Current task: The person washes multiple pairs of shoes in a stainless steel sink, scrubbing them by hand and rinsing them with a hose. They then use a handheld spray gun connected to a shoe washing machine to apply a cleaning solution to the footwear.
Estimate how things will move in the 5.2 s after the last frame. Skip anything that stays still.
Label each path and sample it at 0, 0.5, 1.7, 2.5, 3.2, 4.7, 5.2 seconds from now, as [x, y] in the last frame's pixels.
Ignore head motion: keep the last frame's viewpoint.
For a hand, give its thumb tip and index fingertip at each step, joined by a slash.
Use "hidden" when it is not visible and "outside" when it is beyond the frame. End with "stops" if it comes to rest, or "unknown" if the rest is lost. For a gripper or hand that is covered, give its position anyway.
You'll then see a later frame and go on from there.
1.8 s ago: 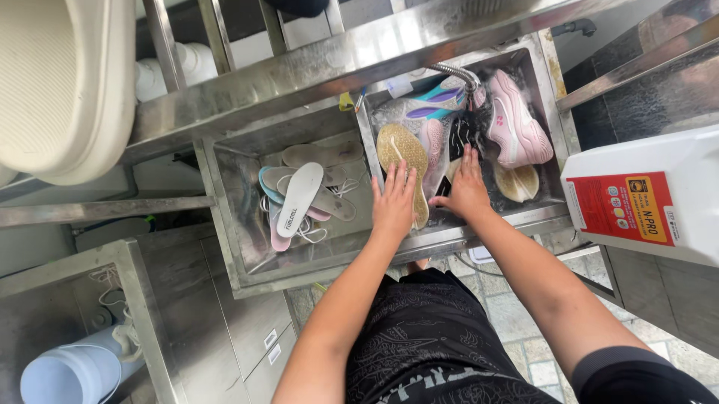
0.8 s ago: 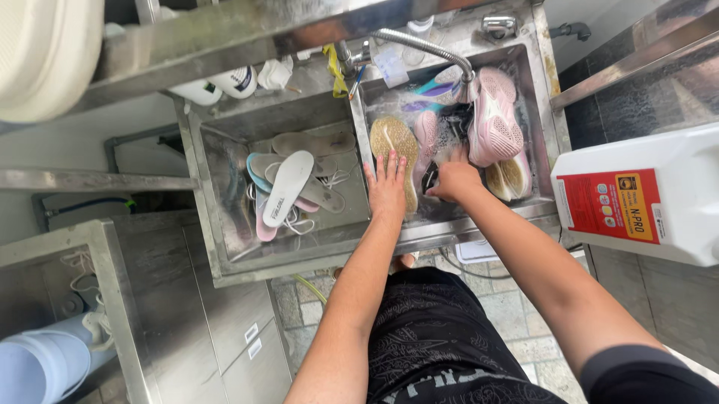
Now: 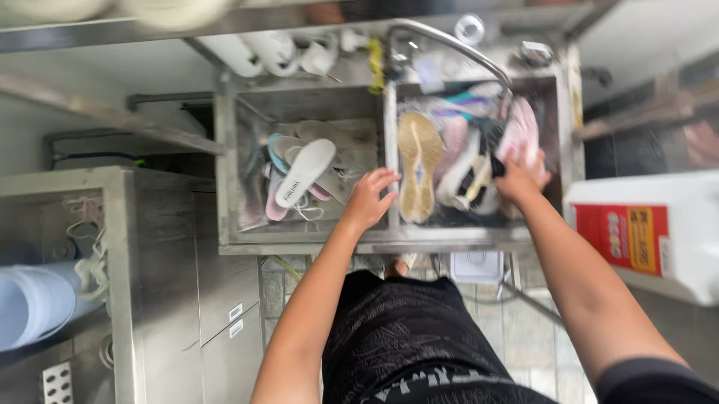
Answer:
white knit sneaker with black-and-cream sole: [92, 275] [92, 275] [92, 275] [40, 291] [102, 238] [385, 227] [388, 225]
light grey FuelCell insole: hidden hidden hidden hidden hidden [368, 229] [353, 218]
pink sneaker: [519, 137] [532, 164] stops
left hand: [395, 195]/[398, 176] [120, 273]/[122, 268] [121, 294]/[112, 282] outside/[29, 301] [40, 273]/[19, 248] [362, 253]/[371, 218] [353, 226]/[342, 223]
right hand: [496, 183]/[511, 148] [359, 197]/[361, 191] [186, 245]/[180, 237] [99, 297]/[72, 266] [149, 257]/[143, 235] [393, 256]/[385, 212] [398, 247]/[386, 205]

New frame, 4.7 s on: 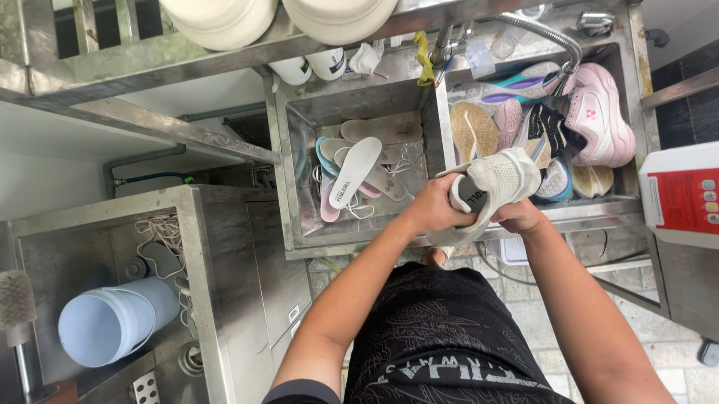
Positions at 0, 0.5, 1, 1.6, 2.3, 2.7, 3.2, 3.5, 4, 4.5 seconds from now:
white knit sneaker with black-and-cream sole: [489, 191] [485, 189] [498, 173] [514, 139] [522, 162] [533, 145] [514, 159] [508, 159] [504, 157] [525, 172]
light grey FuelCell insole: [472, 195] [454, 186] [350, 165] [338, 156] stops
pink sneaker: [599, 114] [599, 114] [599, 114] [599, 114] [599, 114] [599, 114] [599, 114] [599, 114] [599, 114] [602, 82]
sneaker with black patterned sole: [546, 130] [546, 130] [546, 130] [546, 130] [546, 130] [546, 130] [546, 130] [546, 130] [546, 130] [565, 120]
left hand: [477, 219]/[474, 183] [460, 194]/[447, 193] [340, 155]/[334, 146] [431, 166]/[421, 145] [511, 171]/[515, 122] [530, 153]/[533, 115] [514, 159]/[520, 151] [510, 165]/[516, 156] [525, 170]/[514, 160] [541, 180]/[582, 127]
right hand: [497, 221]/[477, 178] [501, 210]/[476, 171] [513, 199]/[499, 167] [521, 170]/[556, 128] [534, 196]/[544, 146] [540, 190]/[558, 158] [515, 191]/[530, 177] [512, 187]/[531, 167] [515, 194]/[523, 172] [601, 118]/[615, 84]

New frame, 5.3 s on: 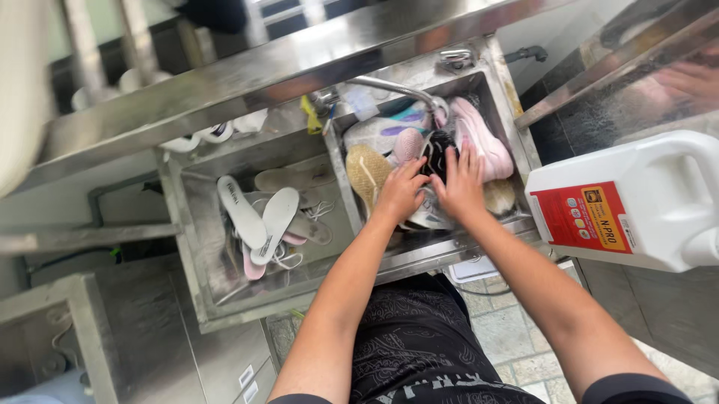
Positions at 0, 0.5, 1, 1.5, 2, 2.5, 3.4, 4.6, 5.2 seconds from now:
grey-and-cream sneaker with brown sole: hidden hidden [155, 366] [141, 381] outside [68, 302] [330, 210] [417, 227] [335, 178]
grey-and-cream sneaker with brown sole: hidden hidden [208, 389] [208, 389] [196, 377] [183, 365] [164, 323] [160, 321] [38, 358]
left hand: [423, 198]/[428, 182] [216, 287]/[215, 278] [147, 395]/[144, 399] [131, 400]/[123, 401] outside outside [100, 361]/[99, 363] [141, 337]/[147, 332] outside
right hand: [432, 180]/[448, 151] [393, 207]/[412, 178] unknown

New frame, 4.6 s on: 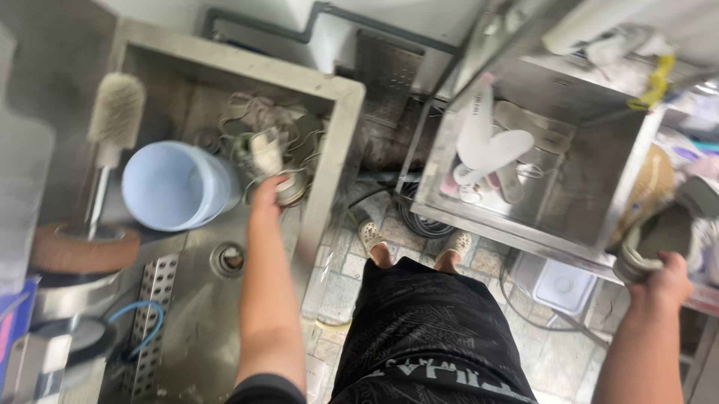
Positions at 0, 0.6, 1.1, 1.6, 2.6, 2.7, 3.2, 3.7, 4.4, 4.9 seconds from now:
grey-and-cream sneaker with brown sole: [663, 230] [699, 141] [712, 155] outside outside outside outside outside [661, 152] [697, 159]
grey-and-cream sneaker with brown sole: [273, 163] [206, 132] [295, 167] [570, 206] [707, 209] [701, 205] outside outside [591, 174] [605, 174]
left hand: [284, 171]/[282, 169] [219, 186]/[177, 154] [245, 206]/[238, 168] [217, 164]/[200, 155] [672, 231]/[710, 185] [672, 231]/[709, 184] [681, 211]/outside outside [641, 134]/[607, 139] [670, 146]/[632, 134]
right hand: [666, 244]/[661, 241] [616, 165]/[712, 157] [332, 155]/[334, 105] [642, 250]/[694, 205] [712, 244]/outside [711, 242]/outside outside outside [632, 216]/[686, 193] [638, 213]/[685, 193]

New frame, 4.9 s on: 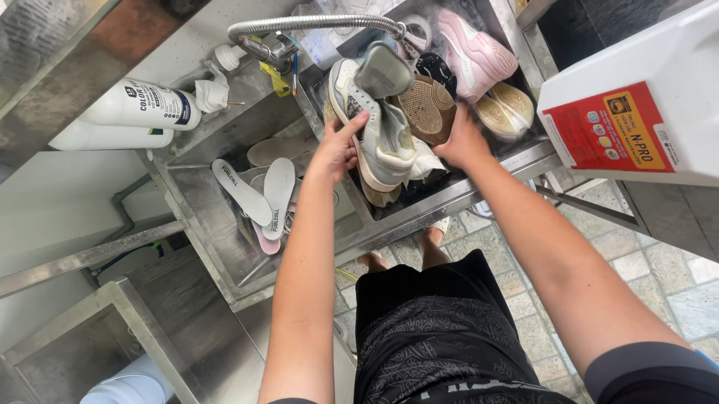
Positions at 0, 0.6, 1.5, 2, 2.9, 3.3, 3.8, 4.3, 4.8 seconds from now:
grey-and-cream sneaker with brown sole: [373, 118] [377, 86] [364, 74] [407, 87] [403, 114] [406, 111] [400, 116] [407, 121] [404, 127]
grey-and-cream sneaker with brown sole: [427, 109] [428, 114] [485, 116] [541, 139] [466, 100] [443, 112] [439, 125] stops
left hand: [359, 116]/[347, 115] [383, 108]/[326, 75] [370, 132]/[342, 89] [413, 130]/[402, 93] [412, 140]/[386, 117] [416, 143]/[394, 120] [412, 141]/[387, 122] [440, 127]/[393, 107] [437, 126]/[390, 106]
right hand: [434, 150]/[458, 101] [423, 153]/[462, 120] [455, 147]/[488, 113] [485, 146]/[501, 123] [470, 155]/[511, 82] [462, 157]/[473, 88] [456, 172]/[476, 112] [465, 168]/[469, 120] [465, 162]/[466, 119]

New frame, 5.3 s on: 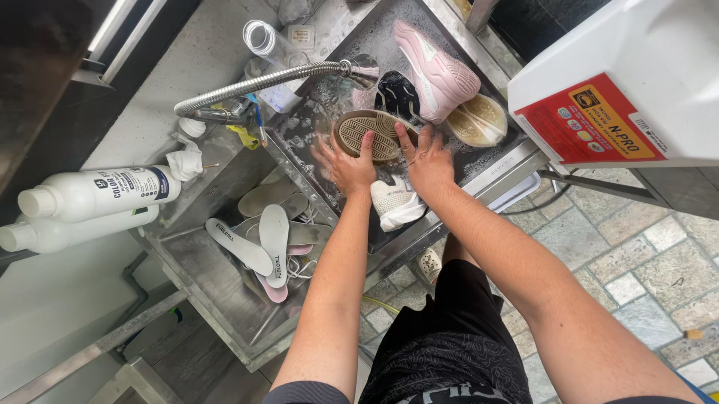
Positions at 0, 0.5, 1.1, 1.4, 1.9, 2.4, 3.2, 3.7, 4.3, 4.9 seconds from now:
grey-and-cream sneaker with brown sole: [328, 146] [325, 146] [325, 136] [331, 122] [336, 140] [336, 140] [336, 140] [336, 140] [336, 140] hidden
grey-and-cream sneaker with brown sole: [376, 136] [374, 136] [373, 126] [387, 124] [407, 115] [400, 134] [401, 140] [394, 148] [375, 133] hidden
left hand: [374, 134]/[332, 127] [372, 134]/[333, 129] [350, 132]/[330, 122] [339, 133]/[338, 119] [338, 132]/[329, 115] [378, 153]/[364, 128] [391, 158]/[389, 148] [374, 167]/[375, 152] [317, 281]/[314, 272] outside
right hand: [416, 163]/[404, 122] [416, 163]/[402, 121] [415, 158]/[401, 108] [398, 161]/[435, 96] [388, 160]/[398, 129] [431, 183]/[439, 123] [442, 150]/[434, 103] [433, 177]/[424, 114] [414, 164]/[413, 119] [292, 322]/[292, 312]

